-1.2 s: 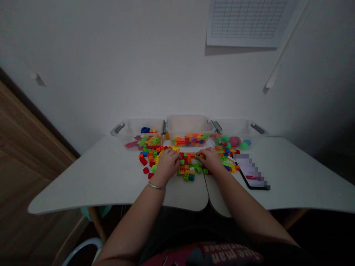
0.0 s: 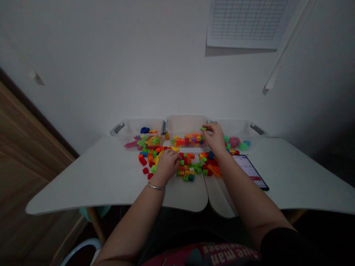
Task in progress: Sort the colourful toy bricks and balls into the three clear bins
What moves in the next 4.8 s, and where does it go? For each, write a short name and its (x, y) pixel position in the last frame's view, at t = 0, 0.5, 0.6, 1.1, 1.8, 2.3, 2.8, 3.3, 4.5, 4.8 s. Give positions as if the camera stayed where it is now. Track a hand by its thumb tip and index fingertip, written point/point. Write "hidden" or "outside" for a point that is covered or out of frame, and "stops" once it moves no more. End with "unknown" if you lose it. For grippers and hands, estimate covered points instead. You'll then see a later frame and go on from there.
orange toy brick: (195, 161) (195, 161) (195, 161) (195, 161) (195, 160) (195, 159) (195, 158) (200, 149) (197, 133) hidden
right hand: (204, 130)/(202, 128) (200, 133)/(197, 135) (198, 134)/(196, 135) (199, 134)/(195, 133) (195, 157)/(192, 155) (196, 157)/(195, 159) (196, 158)/(196, 159) (201, 149)/(199, 147) (200, 133)/(198, 136) (202, 133)/(198, 132)

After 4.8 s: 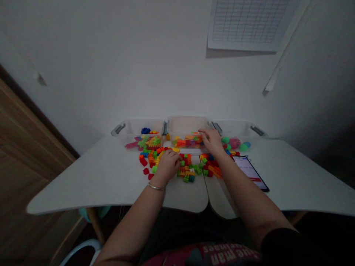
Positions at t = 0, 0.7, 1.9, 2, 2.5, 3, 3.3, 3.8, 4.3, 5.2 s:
red-orange toy brick: (189, 157) hidden (191, 157) (191, 157) (192, 157) (198, 148) (206, 130) (200, 136) hidden hidden
left hand: (178, 160)/(181, 162) (178, 161)/(181, 162) (179, 161)/(181, 162) (179, 161)/(181, 163) (179, 160)/(182, 162) (179, 160)/(182, 162) (178, 161)/(181, 162) (178, 160)/(181, 162) (178, 161)/(181, 162) (176, 159)/(177, 151)
right hand: (203, 134)/(198, 133) (192, 159)/(186, 157) (192, 158)/(189, 155) (192, 158)/(190, 155) (190, 157)/(191, 156) (198, 150)/(195, 146) (207, 134)/(203, 129) (197, 134)/(193, 134) (206, 137)/(201, 134) (194, 165)/(191, 161)

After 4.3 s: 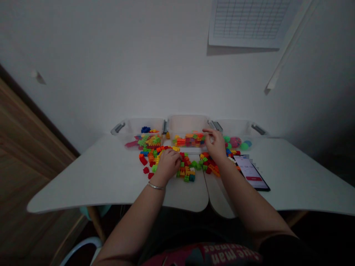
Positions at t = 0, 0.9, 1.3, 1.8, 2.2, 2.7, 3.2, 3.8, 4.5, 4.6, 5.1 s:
long yellow toy brick: (176, 149) (176, 149) (176, 148) (176, 149) (178, 141) (179, 128) (184, 136) stops
left hand: (178, 160)/(181, 161) (177, 158)/(178, 150) (176, 158)/(179, 153) (177, 152)/(176, 146) (174, 141)/(172, 138) (176, 128)/(176, 125) (181, 132)/(181, 128) (173, 149)/(177, 145) (178, 154)/(182, 150) (178, 153)/(181, 149) (177, 152)/(178, 150)
right hand: (206, 136)/(202, 133) (194, 164)/(192, 161) stops

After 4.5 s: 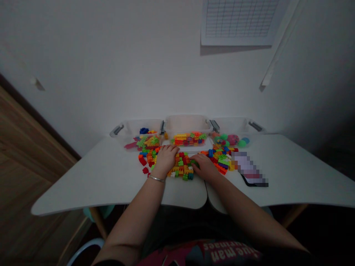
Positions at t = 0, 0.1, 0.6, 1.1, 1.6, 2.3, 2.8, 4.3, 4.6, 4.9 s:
yellow toy brick: (175, 149) (175, 149) (175, 149) (175, 150) (168, 130) (179, 126) (182, 135) hidden hidden hidden
left hand: (176, 153)/(179, 149) (175, 153)/(179, 148) (175, 152)/(176, 149) (176, 153)/(175, 147) (173, 135)/(167, 126) (180, 129)/(179, 120) (182, 135)/(182, 129) (176, 158)/(176, 156) (175, 157)/(175, 155) (176, 153)/(177, 151)

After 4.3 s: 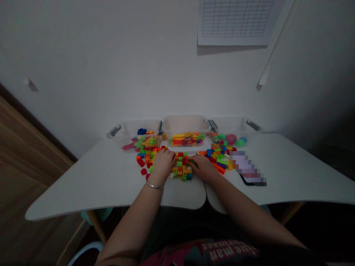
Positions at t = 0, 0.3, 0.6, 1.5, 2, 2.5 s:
small red toy brick: (165, 149) (165, 149) (165, 147) (168, 132) (174, 126) hidden
left hand: (175, 158)/(174, 157) (173, 157)/(173, 156) (174, 153)/(175, 151) (168, 128)/(169, 125) (174, 127)/(176, 124) (176, 130)/(177, 125)

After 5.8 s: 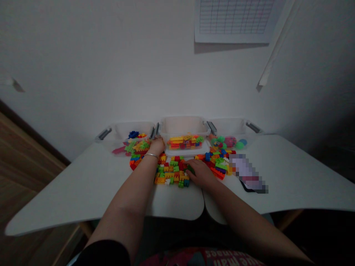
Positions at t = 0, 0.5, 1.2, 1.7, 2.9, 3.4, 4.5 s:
yellow ball: hidden (162, 144) (145, 138) (149, 137) (193, 158) (224, 131) (221, 142)
left hand: (166, 143)/(166, 141) (161, 148)/(161, 141) (147, 135)/(145, 139) (151, 134)/(152, 138) (179, 164)/(179, 160) (177, 165)/(178, 161) (177, 166)/(177, 162)
right hand: (187, 171)/(184, 164) (186, 172)/(183, 165) (187, 173)/(183, 166) (185, 173)/(183, 165) (192, 162)/(189, 153) (224, 133)/(223, 127) (203, 160)/(204, 152)

